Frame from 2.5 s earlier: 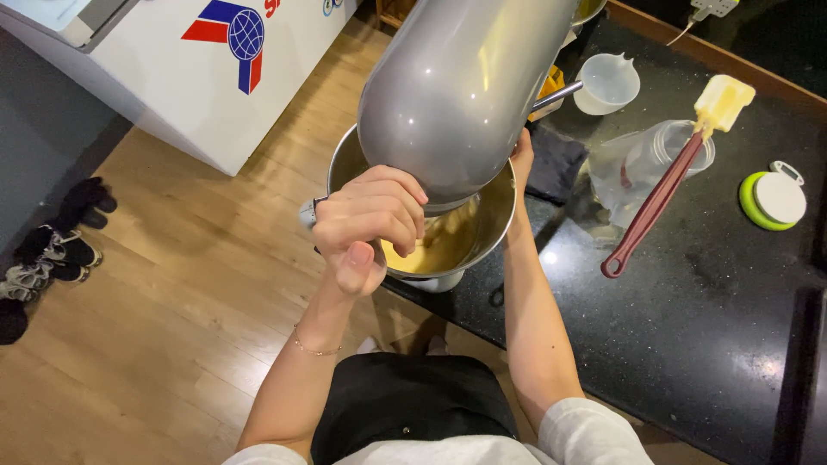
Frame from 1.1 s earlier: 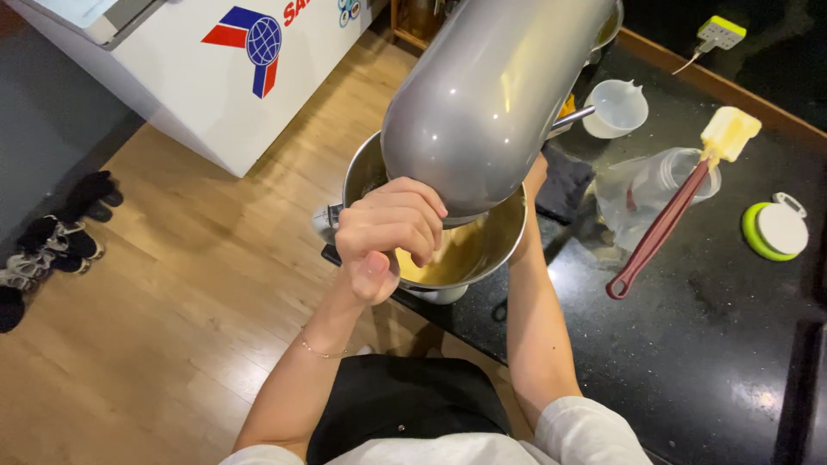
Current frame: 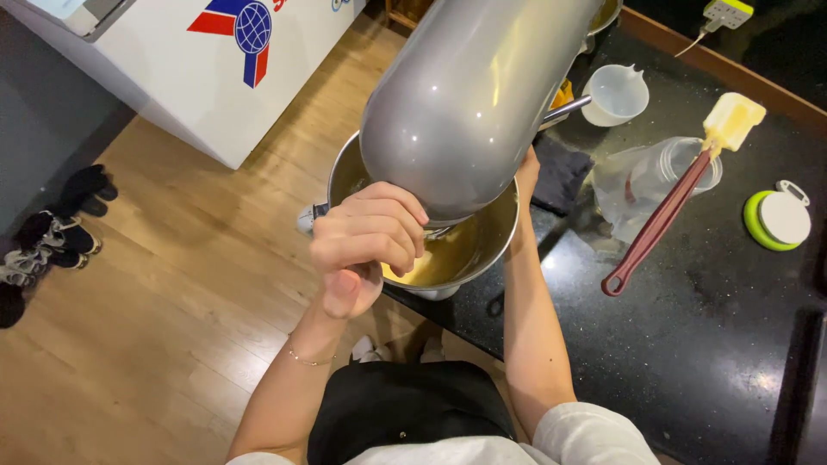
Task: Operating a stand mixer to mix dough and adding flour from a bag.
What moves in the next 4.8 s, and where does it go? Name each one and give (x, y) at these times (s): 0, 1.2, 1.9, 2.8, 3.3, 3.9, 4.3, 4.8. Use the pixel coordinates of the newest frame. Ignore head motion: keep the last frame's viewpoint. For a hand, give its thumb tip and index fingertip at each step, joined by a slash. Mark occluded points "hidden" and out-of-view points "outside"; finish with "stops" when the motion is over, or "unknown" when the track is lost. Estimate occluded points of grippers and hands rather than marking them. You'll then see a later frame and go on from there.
red-handled spatula: (682, 191) (682, 191) (682, 191) (644, 335) (539, 180) (579, 188) (508, 176) (569, 254)
silver tilt-head stand mixer: (468, 97) (474, 99) (475, 68) (491, 74) (499, 78) stops
steel mixing bowl with dough: (424, 226) (420, 233) (417, 228) (417, 228) (426, 208) (424, 218) (433, 219) (437, 219)
left hand: (347, 278)/(399, 268) (353, 289)/(403, 275) (361, 300)/(399, 273) unknown
right hand: (494, 141)/(501, 133) (498, 146)/(502, 137) (598, 204)/(596, 210) (704, 417)/(697, 408) (523, 178)/(504, 147) (576, 198)/(526, 157) (529, 180)/(494, 157) (609, 282)/(596, 248)

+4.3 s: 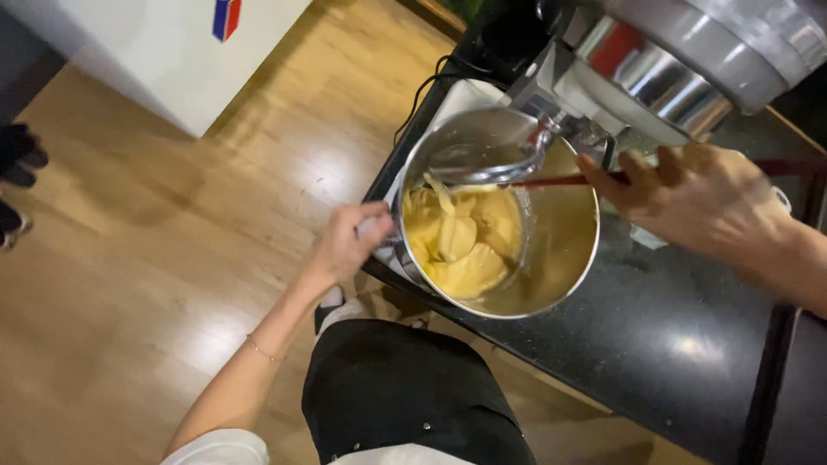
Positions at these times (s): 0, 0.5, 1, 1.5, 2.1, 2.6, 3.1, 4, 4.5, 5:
red-handled spatula: (607, 177) (618, 249) (574, 335) (484, 322) (420, 284) (532, 349) (651, 275) (651, 271) (585, 351) (764, 241)
silver tilt-head stand mixer: (691, 58) (691, 58) (691, 58) (691, 58) (691, 58) (691, 58) (691, 58) (691, 58) (691, 58) (676, 28)
steel mixing bowl with dough: (498, 213) (499, 214) (510, 222) (497, 236) (501, 211) (501, 211) (501, 211) (509, 212) (527, 231) (527, 231)
left hand: (387, 219)/(380, 227) (385, 238)/(392, 222) (390, 243)/(391, 221) (388, 251)/(390, 236) (435, 142)/(441, 136) (527, 160)/(496, 136) (448, 112)/(463, 69) (385, 216)/(373, 187) (297, 159)/(309, 128) outside
right hand: (628, 183)/(589, 153) (667, 284)/(649, 249) (610, 348)/(615, 368) (487, 317)/(459, 332) (430, 286)/(394, 274) (466, 297)/(455, 300) (614, 288)/(615, 294) (609, 240)/(625, 272) (608, 430)/(589, 377) (728, 250)/(780, 234)

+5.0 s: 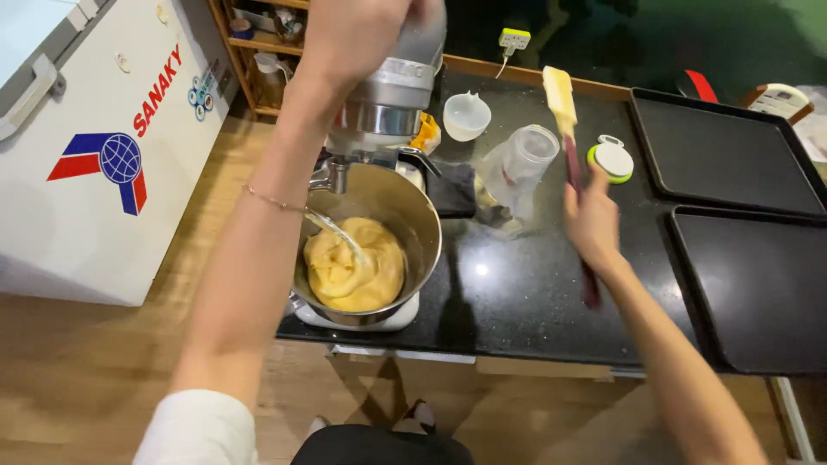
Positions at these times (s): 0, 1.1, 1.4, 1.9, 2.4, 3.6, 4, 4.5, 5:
red-handled spatula: (574, 174) (562, 147) stops
silver tilt-head stand mixer: (388, 78) (383, 96) (392, 110) (383, 118) (376, 139) (364, 156) stops
steel mixing bowl with dough: (364, 245) (364, 245) (364, 245) (364, 245) (378, 244) (348, 242) (337, 236) (341, 240) (346, 235)
left hand: outside/(396, 6) (365, 257)/(395, 242) (369, 253)/(393, 241) (363, 241)/(390, 227) (356, 243)/(387, 232) (254, 223)/(279, 250) stops
right hand: (568, 191)/(594, 164) (458, 118)/(457, 129) (450, 69)/(452, 98) (408, 161)/(413, 145) (415, 135)/(417, 163) (438, 153)/(422, 153) (422, 172)/(425, 151) (422, 179)/(418, 160) (414, 177)/(425, 148)

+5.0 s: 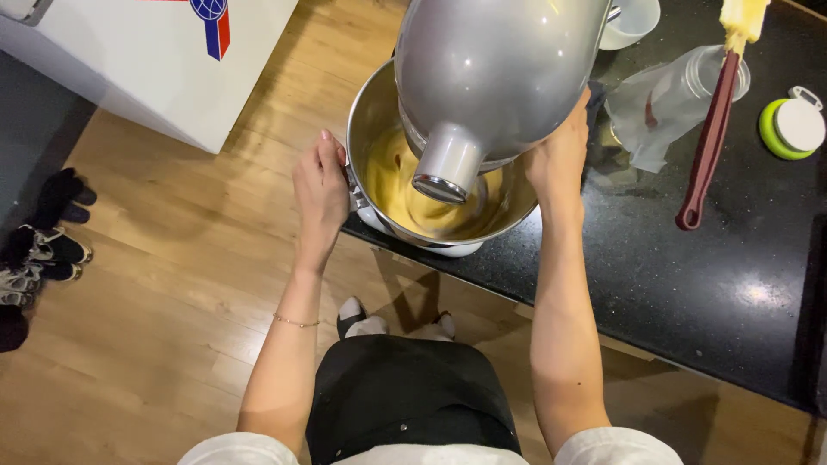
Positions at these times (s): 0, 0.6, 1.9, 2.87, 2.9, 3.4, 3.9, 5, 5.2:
steel mixing bowl with dough: (442, 174) (450, 173) (465, 202) (520, 220) (523, 223) (539, 235) (533, 263) (536, 282) (536, 280)
left hand: (324, 131)/(343, 165) (325, 129)/(341, 163) (321, 132)/(338, 163) (314, 128)/(334, 163) (314, 128)/(333, 163) (300, 127)/(322, 161) stops
right hand: (525, 111)/(551, 75) (526, 108)/(562, 68) (510, 83)/(511, 70) (551, 102)/(564, 87) (552, 102)/(565, 86) (544, 104)/(555, 86) stops

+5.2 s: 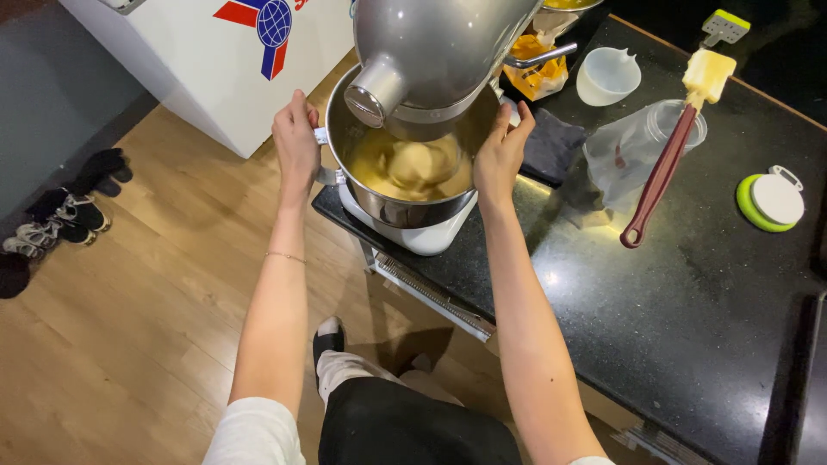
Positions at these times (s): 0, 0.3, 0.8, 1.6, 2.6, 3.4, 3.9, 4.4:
silver tilt-head stand mixer: (433, 52) (433, 52) (433, 52) (433, 52) (433, 52) (433, 52) (433, 19) (427, 25)
steel mixing bowl with dough: (410, 152) (411, 155) (409, 156) (413, 152) (408, 146) (403, 141) (430, 167) (411, 173)
left hand: (297, 90)/(310, 127) (299, 91)/(310, 128) (301, 91)/(311, 128) (304, 93)/(312, 130) (304, 97)/(316, 124) (304, 97)/(316, 118) (350, 69)/(367, 62) (331, 62)/(372, 103)
right hand: (509, 108)/(522, 103) (510, 108)/(523, 104) (509, 110)/(522, 106) (512, 110)/(528, 105) (509, 109)/(531, 102) (516, 104)/(533, 98) (552, 88)/(534, 85) (504, 88)/(502, 77)

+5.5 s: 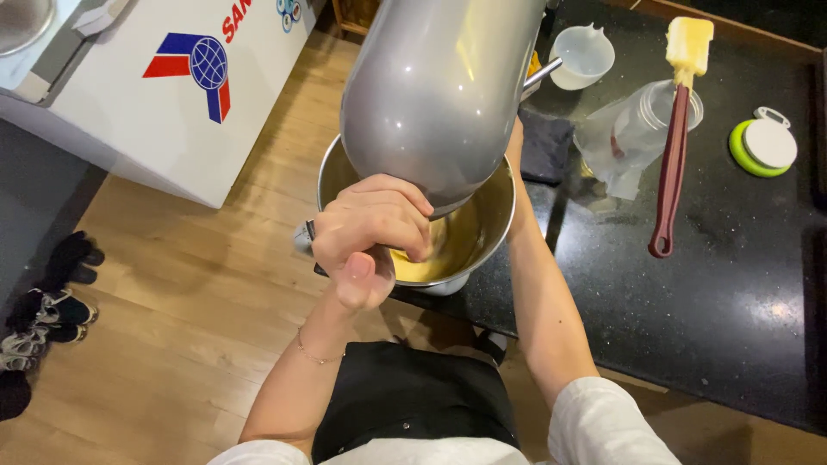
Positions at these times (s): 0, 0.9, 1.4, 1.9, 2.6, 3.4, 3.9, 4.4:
red-handled spatula: (677, 136) (677, 136) (677, 136) (677, 136) (677, 136) (677, 136) (675, 130) (751, 222)
silver tilt-head stand mixer: (437, 97) (441, 95) (439, 94) (443, 92) (442, 87) (458, 62) (469, 19) (477, 43)
left hand: (365, 252)/(412, 249) (369, 258)/(416, 254) (364, 263)/(416, 257) (359, 271)/(415, 259) (359, 266)/(418, 256) (374, 281)/(425, 263) (372, 219)/(422, 211) outside/(413, 17)
right hand: (467, 121)/(475, 99) (499, 182)/(503, 167) (475, 126)/(478, 112) (476, 123)/(480, 112) (474, 122)/(468, 121) (598, 55)/(549, 49) (669, 150)/(688, 150) (722, 303)/(714, 290)

